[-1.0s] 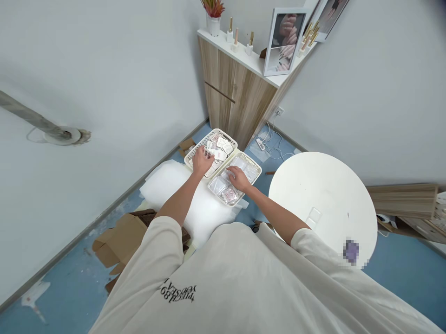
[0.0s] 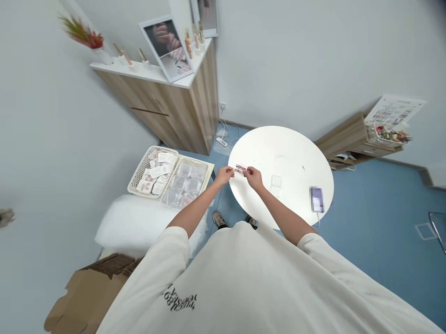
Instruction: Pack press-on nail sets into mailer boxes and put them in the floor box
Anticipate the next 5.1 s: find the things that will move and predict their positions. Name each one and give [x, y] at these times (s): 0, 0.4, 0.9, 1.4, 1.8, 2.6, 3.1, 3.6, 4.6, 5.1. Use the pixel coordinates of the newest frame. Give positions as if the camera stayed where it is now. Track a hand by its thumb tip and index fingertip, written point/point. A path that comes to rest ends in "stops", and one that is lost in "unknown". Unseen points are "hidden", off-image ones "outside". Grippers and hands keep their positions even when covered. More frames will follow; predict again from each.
press-on nail card: [240, 171] [274, 179] [280, 191] [277, 190] [278, 189] [278, 184] [276, 184] [276, 185] [252, 173] [252, 174]
clear plastic hinged case: [276, 186] [276, 186] [276, 186] [276, 186] [277, 186] [278, 183] [275, 183] [275, 185] [252, 173] [252, 174]
left hand: [236, 171]/[234, 171] [267, 184]/[266, 182] [274, 195]/[270, 189] [274, 194]/[271, 189] [274, 184]/[272, 179] [272, 185]/[275, 180] [269, 194]/[274, 188] [267, 200]/[274, 192] [245, 188]/[252, 178] [245, 203]/[252, 189]
right hand: [245, 171]/[244, 172] [280, 182]/[277, 180] [286, 194]/[284, 192] [285, 193]/[281, 190] [286, 186]/[283, 182] [290, 180]/[284, 180] [281, 196]/[280, 189] [282, 200]/[278, 189] [256, 190]/[256, 177] [261, 204]/[261, 192]

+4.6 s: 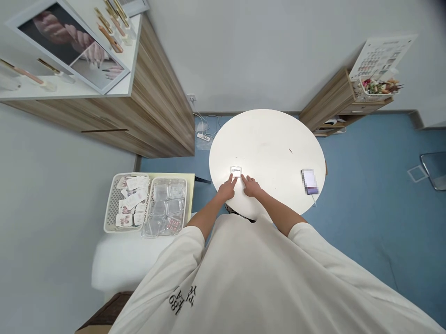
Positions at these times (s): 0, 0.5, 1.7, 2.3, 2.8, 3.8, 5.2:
white foam wrap sheet: [132, 258] [132, 258] [132, 258] [132, 258] [147, 259] [181, 229] [263, 173]
left hand: [232, 191]/[237, 178] [236, 207]/[240, 190] [198, 267]/[191, 252] [186, 274]/[182, 258] [179, 285]/[178, 266] [206, 260]/[197, 243] [262, 192]/[259, 181]
right hand: [245, 190]/[242, 175] [253, 204]/[251, 190] [227, 254]/[223, 243] [203, 269]/[201, 258] [186, 258]/[189, 242] [214, 230]/[213, 223] [287, 181]/[284, 179]

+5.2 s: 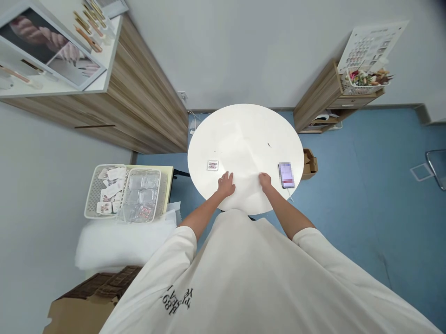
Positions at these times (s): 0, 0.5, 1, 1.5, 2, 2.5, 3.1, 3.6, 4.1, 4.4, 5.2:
press-on nail card: [213, 165] [213, 165] [213, 165] [214, 165] [219, 166] [242, 171] [241, 176] [241, 176] [241, 176] [241, 176] hidden
clear plastic hinged case: [213, 165] [213, 165] [213, 165] [214, 165] [219, 166] [242, 171] [241, 176] [241, 176] [241, 176] [241, 176] hidden
left hand: [233, 185]/[232, 174] [233, 194]/[236, 185] [234, 192]/[237, 185] [210, 171]/[215, 164] [216, 172]/[221, 165] [239, 177]/[244, 171] [231, 189]/[232, 183] [229, 189]/[232, 188] [230, 194]/[232, 194] [231, 185]/[233, 182] [237, 187]/[243, 180]
right hand: [259, 174]/[258, 173] [245, 188]/[241, 181] [249, 190]/[245, 184] [248, 190]/[245, 185] [248, 194]/[246, 188] [250, 195]/[247, 189] [252, 192]/[247, 189] [252, 191]/[248, 189] [249, 199]/[248, 195] [251, 185]/[249, 185] [251, 179]/[251, 175]

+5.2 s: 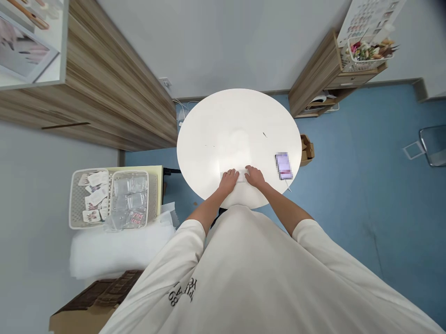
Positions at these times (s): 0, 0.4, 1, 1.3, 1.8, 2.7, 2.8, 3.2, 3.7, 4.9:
white foam wrap sheet: [236, 161] [236, 163] [233, 166] [233, 162] [236, 165] [235, 174] [234, 174] [235, 170] [236, 173] [238, 169]
left hand: [232, 182]/[238, 175] [234, 187]/[236, 178] [233, 184]/[233, 182] [230, 180]/[234, 172] [231, 183]/[235, 169] [233, 193]/[234, 184] [233, 191]/[233, 185] [229, 181]/[231, 171] [229, 185]/[232, 172] [228, 175]/[229, 166]
right hand: [247, 173]/[246, 169] [243, 187]/[239, 179] [239, 184]/[238, 182] [238, 175]/[238, 175] [242, 179]/[240, 170] [240, 192]/[236, 184] [240, 190]/[237, 185] [241, 178]/[240, 170] [241, 183]/[239, 174] [248, 176]/[249, 169]

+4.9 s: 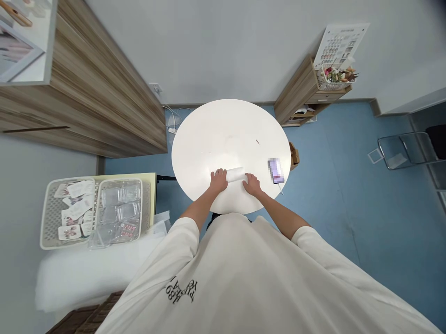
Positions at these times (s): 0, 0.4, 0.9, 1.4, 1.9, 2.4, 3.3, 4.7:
white foam wrap sheet: [234, 174] [234, 177] [229, 178] [228, 178] [223, 176] [219, 179] [218, 176] [230, 169]
left hand: [226, 181]/[226, 171] [227, 184]/[227, 173] [227, 195]/[232, 183] [227, 196]/[231, 183] [224, 196]/[231, 183] [215, 188]/[214, 181] [220, 182]/[215, 182] [227, 187]/[232, 176]
right hand: [245, 181]/[245, 174] [242, 180]/[246, 175] [238, 177]/[244, 174] [238, 178]/[243, 174] [232, 181]/[232, 175] [231, 182]/[229, 176] [230, 182]/[229, 175] [237, 189]/[230, 182]

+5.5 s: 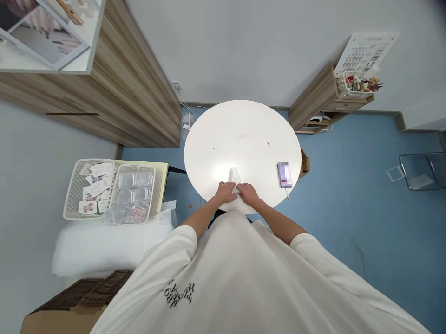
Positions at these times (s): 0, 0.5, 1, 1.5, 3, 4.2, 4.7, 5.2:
white foam wrap sheet: [235, 180] [232, 176] [232, 176] [211, 170] [199, 166] stops
left hand: [236, 195]/[237, 188] [228, 193]/[228, 183] [229, 196]/[236, 183] [207, 187]/[212, 174] [219, 205]/[219, 193] outside/[107, 323] outside outside
right hand: [241, 193]/[236, 190] [236, 175]/[235, 171] [238, 181]/[236, 175] [217, 179]/[213, 170] [235, 201]/[231, 193] [125, 315]/[115, 314] [110, 332]/[95, 328] [96, 333]/[104, 314]

